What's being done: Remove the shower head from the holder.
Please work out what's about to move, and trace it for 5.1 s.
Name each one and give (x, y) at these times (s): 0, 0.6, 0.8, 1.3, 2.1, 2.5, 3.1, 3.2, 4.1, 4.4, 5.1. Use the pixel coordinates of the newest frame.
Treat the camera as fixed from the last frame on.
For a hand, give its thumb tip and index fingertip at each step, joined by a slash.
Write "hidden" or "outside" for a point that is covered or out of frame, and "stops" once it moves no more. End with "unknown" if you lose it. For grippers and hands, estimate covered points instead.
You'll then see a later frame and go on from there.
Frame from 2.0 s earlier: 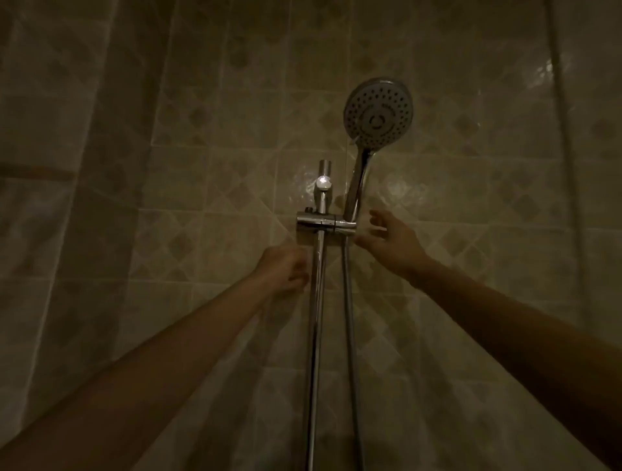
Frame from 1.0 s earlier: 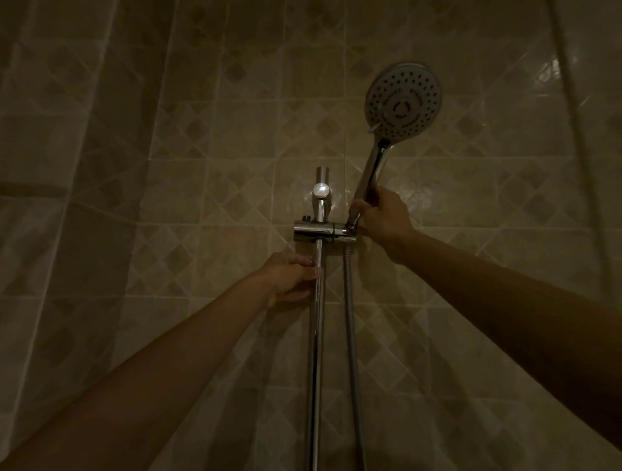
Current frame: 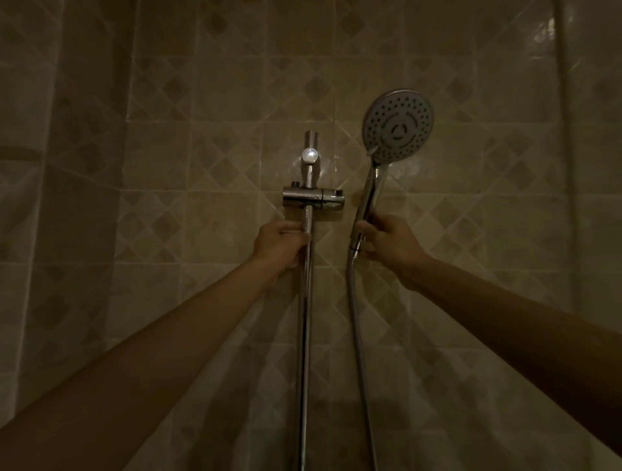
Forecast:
chrome handheld shower head: (393, 143) (352, 179) (336, 200) (305, 294) (309, 410) (347, 412) (357, 415) (363, 415) (384, 406) (390, 397) (383, 387)
flexible metal shower hose: (360, 359) (360, 435) (364, 460) outside outside outside outside outside outside outside outside
left hand: (311, 235)/(308, 226) (333, 253)/(339, 243) (346, 278)/(348, 273) (333, 367)/(343, 364) outside outside outside outside outside/(390, 459) outside/(393, 446) (405, 460)/(389, 436)
right hand: (362, 224)/(352, 223) (345, 265)/(333, 257) (346, 289)/(332, 277) (335, 396)/(329, 381) outside outside outside outside outside outside outside

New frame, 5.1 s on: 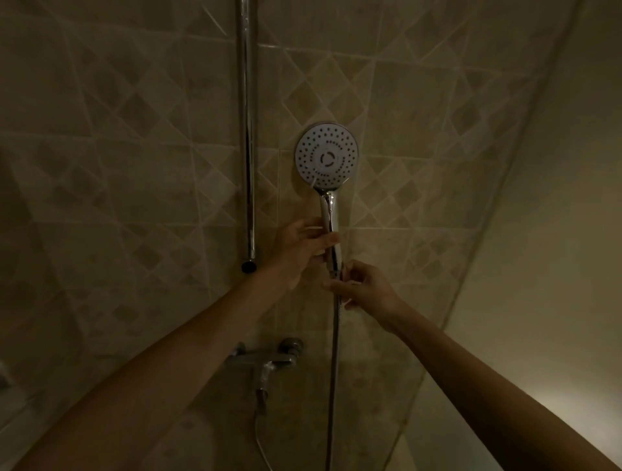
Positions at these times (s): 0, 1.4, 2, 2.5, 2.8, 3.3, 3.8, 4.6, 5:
chrome handheld shower head: (328, 173) (343, 174) (347, 175) (345, 175) (345, 174) (350, 178) (335, 176) (328, 44) outside
flexible metal shower hose: (332, 398) (332, 399) (333, 401) (326, 406) (325, 406) (338, 401) (340, 397) (342, 286) (321, 225)
left hand: (340, 238)/(329, 225) (349, 240)/(340, 225) (350, 240)/(340, 224) (347, 239)/(338, 222) (349, 242)/(338, 225) (347, 240)/(337, 223) (339, 239)/(331, 223) (328, 137)/(317, 115) (299, 88)/(288, 66)
right hand: (324, 283)/(337, 281) (325, 291)/(337, 289) (333, 283)/(335, 283) (337, 281)/(331, 288) (331, 282)/(337, 282) (336, 287)/(331, 293) (348, 281)/(342, 283) (340, 176)/(340, 173) (329, 91)/(331, 87)

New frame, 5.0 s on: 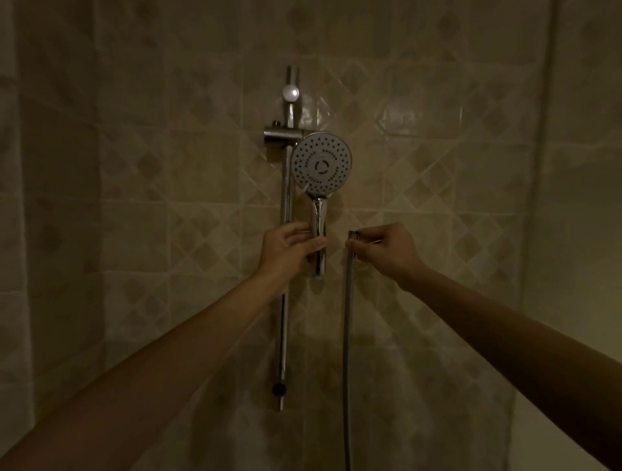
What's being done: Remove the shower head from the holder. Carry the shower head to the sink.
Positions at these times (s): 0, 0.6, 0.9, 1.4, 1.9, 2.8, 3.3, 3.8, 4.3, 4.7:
chrome handheld shower head: (321, 180) (274, 123) (274, 105) (284, 96) (285, 99) (336, 224) (389, 327) (470, 456) outside hidden
flexible metal shower hose: (346, 354) (329, 243) (325, 221) (320, 216) (316, 229) (338, 342) stops
left hand: (325, 243)/(317, 228) (284, 187)/(271, 171) (286, 167)/(274, 151) (295, 160)/(284, 144) (299, 163)/(288, 146) (338, 284)/(344, 272) (394, 392)/(394, 374) outside outside unknown
right hand: (348, 242)/(349, 238) (332, 151)/(337, 141) (331, 131)/(335, 120) (322, 138)/(319, 122) (319, 147)/(313, 144) (349, 283)/(342, 273) (402, 392)/(391, 379) outside outside unknown

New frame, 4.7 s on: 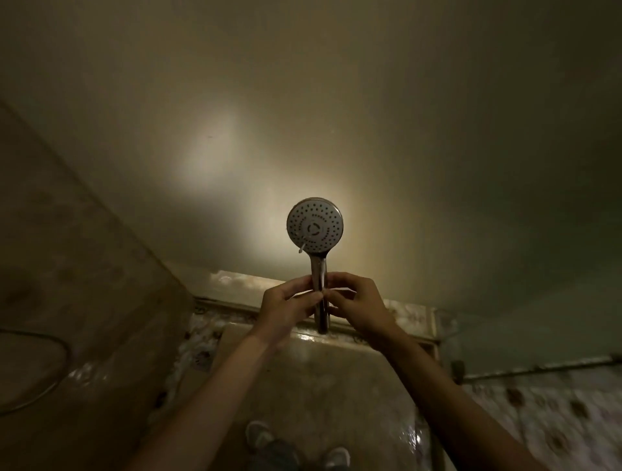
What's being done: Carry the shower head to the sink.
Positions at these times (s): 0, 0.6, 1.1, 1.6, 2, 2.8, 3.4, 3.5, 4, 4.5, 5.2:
chrome handheld shower head: (316, 239) (501, 323) outside outside outside outside outside outside outside outside outside
left hand: (319, 296)/(321, 279) (475, 377)/(486, 361) outside outside outside outside outside outside outside outside outside
right hand: (323, 291)/(317, 281) (481, 372)/(478, 358) outside outside outside outside outside outside outside outside outside

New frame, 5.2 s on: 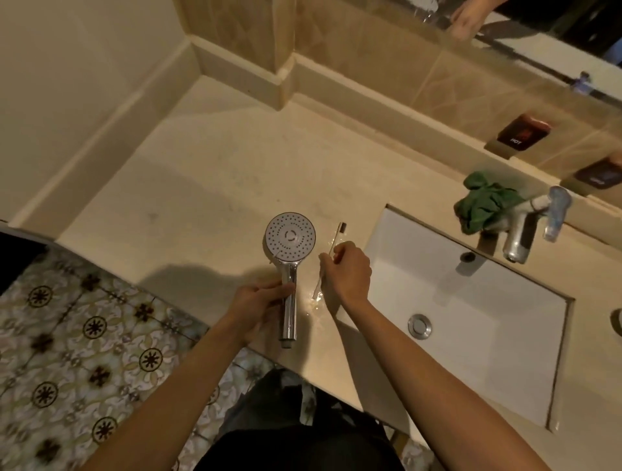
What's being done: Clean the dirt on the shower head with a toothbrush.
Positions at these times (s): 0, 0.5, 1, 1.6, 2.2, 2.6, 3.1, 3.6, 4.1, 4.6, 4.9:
chrome handheld shower head: (290, 251) (303, 252) (342, 259) (356, 267) (363, 277) (366, 274) (364, 279) (362, 277) (369, 274) (370, 278) (374, 283)
clear toothbrush with dark bristles: (329, 258) (343, 243) (394, 254) (403, 263) (393, 287) (399, 275) (391, 274) (396, 270) (397, 261) (386, 271) (377, 277)
left hand: (294, 291)/(297, 286) (307, 290)/(309, 284) (336, 298)/(340, 294) (350, 305)/(354, 303) (359, 315)/(362, 312) (360, 312)/(364, 310) (357, 315)/(361, 313) (355, 313)/(358, 312) (360, 308)/(363, 306) (363, 322)/(364, 314) (366, 324)/(366, 315)
right hand: (325, 255)/(332, 258) (348, 249)/(338, 248) (414, 270)/(395, 250) (422, 280)/(405, 263) (426, 312)/(406, 286) (425, 302)/(407, 279) (419, 300)/(396, 266) (418, 299)/(398, 272) (420, 292)/(399, 265) (411, 289)/(390, 266) (407, 294)/(385, 274)

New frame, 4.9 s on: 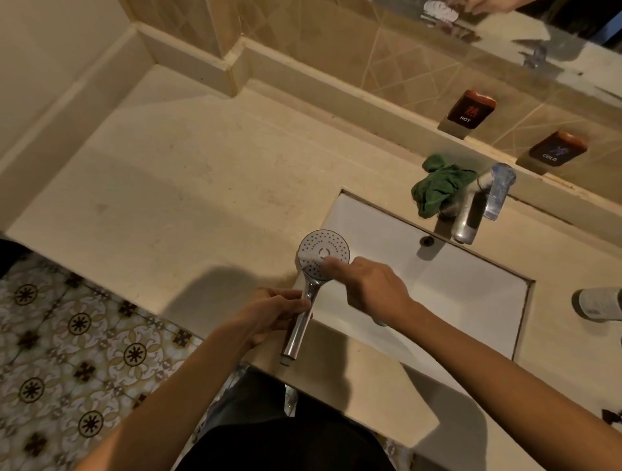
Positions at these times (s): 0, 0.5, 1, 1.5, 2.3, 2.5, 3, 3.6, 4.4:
chrome handheld shower head: (319, 267) (315, 270) (311, 266) (310, 264) (312, 258) (307, 261) (306, 259) (303, 263) (296, 265)
clear toothbrush with dark bristles: (321, 261) (340, 244) (333, 258) (328, 266) (347, 249) (347, 254) (340, 266) (337, 271) (329, 250)
left hand: (308, 308)/(311, 300) (304, 309)/(306, 299) (299, 305)/(302, 296) (299, 304)/(305, 295) (300, 294)/(306, 287) (295, 299)/(302, 291) (291, 295)/(300, 289) (291, 299)/(298, 293) (282, 302)/(287, 292)
right hand: (351, 277)/(326, 257) (359, 274)/(336, 248) (359, 282)/(335, 260) (358, 286)/(333, 261) (365, 278)/(349, 251) (363, 285)/(346, 261) (364, 283)/(350, 264) (364, 290)/(347, 271) (348, 267)/(325, 248)

